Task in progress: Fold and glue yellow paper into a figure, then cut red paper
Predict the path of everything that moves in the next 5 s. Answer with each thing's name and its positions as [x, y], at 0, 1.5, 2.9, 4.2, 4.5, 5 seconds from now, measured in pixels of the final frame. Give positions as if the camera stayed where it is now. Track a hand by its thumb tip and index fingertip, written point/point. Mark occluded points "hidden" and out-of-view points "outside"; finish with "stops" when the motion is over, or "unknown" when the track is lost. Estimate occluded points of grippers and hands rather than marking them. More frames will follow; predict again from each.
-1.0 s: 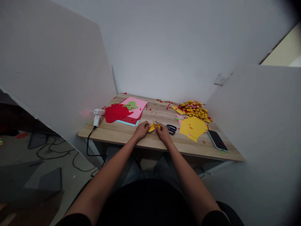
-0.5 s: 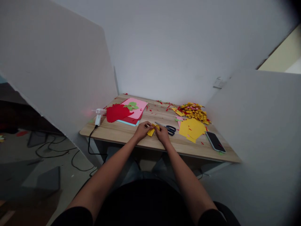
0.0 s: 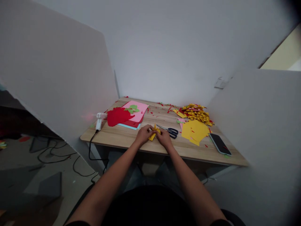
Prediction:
folded yellow paper figure: [154, 133] [157, 131] [157, 136] [159, 136] [158, 136] [157, 139]
left hand: [154, 131]/[153, 130] [156, 133]/[155, 131] [159, 142]/[160, 137] [158, 141]/[160, 136] [155, 139]/[154, 139] [153, 141]/[153, 139]
right hand: [156, 131]/[156, 135] [161, 127]/[160, 131] [162, 137]/[162, 138] [164, 140]/[162, 139] [163, 142]/[161, 140] [158, 144]/[156, 140]

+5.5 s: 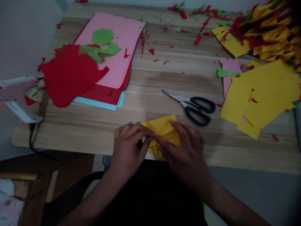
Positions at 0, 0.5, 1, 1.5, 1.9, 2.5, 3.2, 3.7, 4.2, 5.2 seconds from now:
folded yellow paper figure: [159, 134] [160, 133] [159, 132] [160, 132] [160, 132] [159, 133] [158, 131] [162, 131] [161, 120] [164, 123]
white hot glue gun: [16, 95] [16, 95] [16, 95] [16, 95] [16, 95] [16, 95] [16, 95] [16, 95] [68, 109] [203, 144]
left hand: [151, 136]/[153, 136] [150, 137]/[153, 136] [149, 139]/[152, 136] [148, 142]/[151, 141] [148, 141]/[153, 138] [148, 141]/[150, 138] [146, 146]/[148, 145] [8, 123]/outside unknown
right hand: [164, 146]/[157, 136] [164, 146]/[157, 136] [165, 146]/[156, 136] [164, 146]/[160, 138] [163, 146]/[158, 137] [163, 146]/[158, 138] [163, 144]/[159, 137] [161, 145]/[153, 141] [151, 143]/[145, 143] [186, 150]/[180, 149]

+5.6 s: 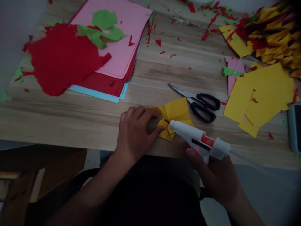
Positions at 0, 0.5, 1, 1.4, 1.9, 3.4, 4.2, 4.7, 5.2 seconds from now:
white hot glue gun: [200, 141] [196, 132] [197, 134] [195, 133] [223, 131] [194, 125] [187, 123] [189, 125] [187, 130]
left hand: [163, 125]/[158, 116] [163, 125]/[158, 115] [160, 124]/[159, 115] [161, 124]/[159, 115] [160, 124]/[159, 115] [162, 124]/[159, 117] [161, 124]/[155, 123] stops
right hand: [189, 147]/[185, 142] [185, 142]/[187, 143] [186, 141]/[190, 143] [183, 140]/[185, 143] [201, 137]/[196, 142] [181, 132]/[179, 135] [177, 130]/[177, 132] [177, 132]/[177, 133] [176, 135]/[176, 130]

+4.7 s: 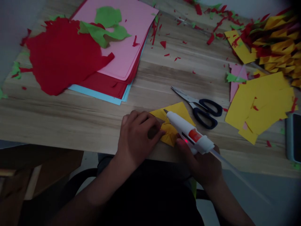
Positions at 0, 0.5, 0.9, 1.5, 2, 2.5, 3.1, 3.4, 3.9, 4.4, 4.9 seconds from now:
folded yellow paper figure: [170, 123] [170, 124] [170, 123] [170, 122] [170, 123] [170, 123] [170, 122] [171, 123] [187, 132] [180, 123] [169, 120]
white hot glue gun: [190, 134] [189, 139] [190, 136] [193, 134] [190, 135] [191, 139] [187, 135] [205, 137] [230, 153] [260, 162] [207, 155]
left hand: [162, 130]/[156, 129] [162, 130]/[156, 128] [162, 130]/[160, 124] [162, 130]/[160, 127] [162, 130]/[160, 128] [162, 129]/[160, 128] [161, 128]/[160, 127] [162, 129]/[160, 127] [169, 143]/[175, 137] [166, 146]/[171, 136] [164, 144]/[170, 135]
right hand: [179, 140]/[178, 140] [178, 143]/[177, 137] [179, 141]/[178, 140] [179, 140]/[179, 143] [180, 141]/[176, 143] [178, 144]/[177, 137] [177, 141]/[178, 141] [189, 142]/[185, 139] [208, 156]/[198, 149] [230, 162]/[213, 154] [197, 158]/[189, 155]

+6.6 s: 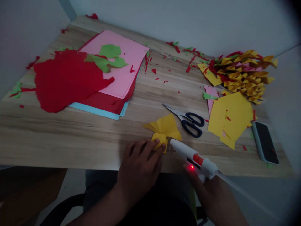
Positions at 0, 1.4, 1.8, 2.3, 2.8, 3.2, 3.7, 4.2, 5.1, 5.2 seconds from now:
folded yellow paper figure: [162, 132] [162, 130] [161, 131] [161, 131] [161, 131] [161, 130] [161, 131] [160, 133] [160, 133] [160, 138]
white hot glue gun: [194, 159] [189, 148] [183, 148] [182, 149] [187, 148] [185, 150] [193, 153] [201, 146] [199, 160] [202, 159]
left hand: [159, 157]/[165, 146] [160, 157]/[165, 147] [160, 156]/[165, 148] [160, 158]/[165, 148] [158, 157]/[163, 149] [158, 157]/[163, 149] [158, 157]/[163, 149] [153, 152]/[156, 139] [148, 147]/[147, 136] [145, 147]/[149, 136]
right hand: [186, 169]/[186, 170] [179, 154]/[179, 154] [175, 154]/[177, 155] [175, 155]/[178, 157] [176, 154]/[177, 152] [177, 155]/[177, 156] [180, 157]/[178, 157] [187, 153]/[182, 148] [192, 172]/[181, 165] [199, 172]/[186, 163]

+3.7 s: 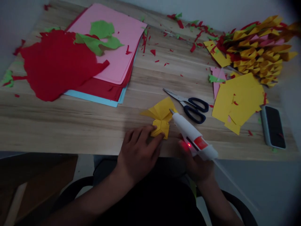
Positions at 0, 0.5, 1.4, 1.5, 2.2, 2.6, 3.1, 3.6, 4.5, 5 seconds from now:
folded yellow paper figure: [161, 117] [160, 119] [160, 119] [160, 124] [165, 127] stops
white hot glue gun: [194, 138] [203, 131] [200, 144] [204, 143] [197, 138] [198, 144] [197, 142] [201, 143] [203, 153] [197, 140]
left hand: [158, 142]/[163, 135] [153, 138]/[155, 125] [148, 133]/[147, 122] [145, 133]/[149, 122] [150, 128]/[154, 121] [153, 121]/[152, 122] [153, 120]/[153, 122] [154, 120]/[154, 121] [151, 120]/[150, 125] [151, 121]/[150, 125]
right hand: [180, 142]/[179, 142] [188, 137]/[183, 133] [193, 155]/[181, 150] [200, 155]/[187, 147] [188, 145]/[184, 141] [187, 148]/[184, 153] [184, 149]/[185, 156] [187, 151]/[191, 156] [193, 161]/[196, 163] [187, 149]/[187, 146]

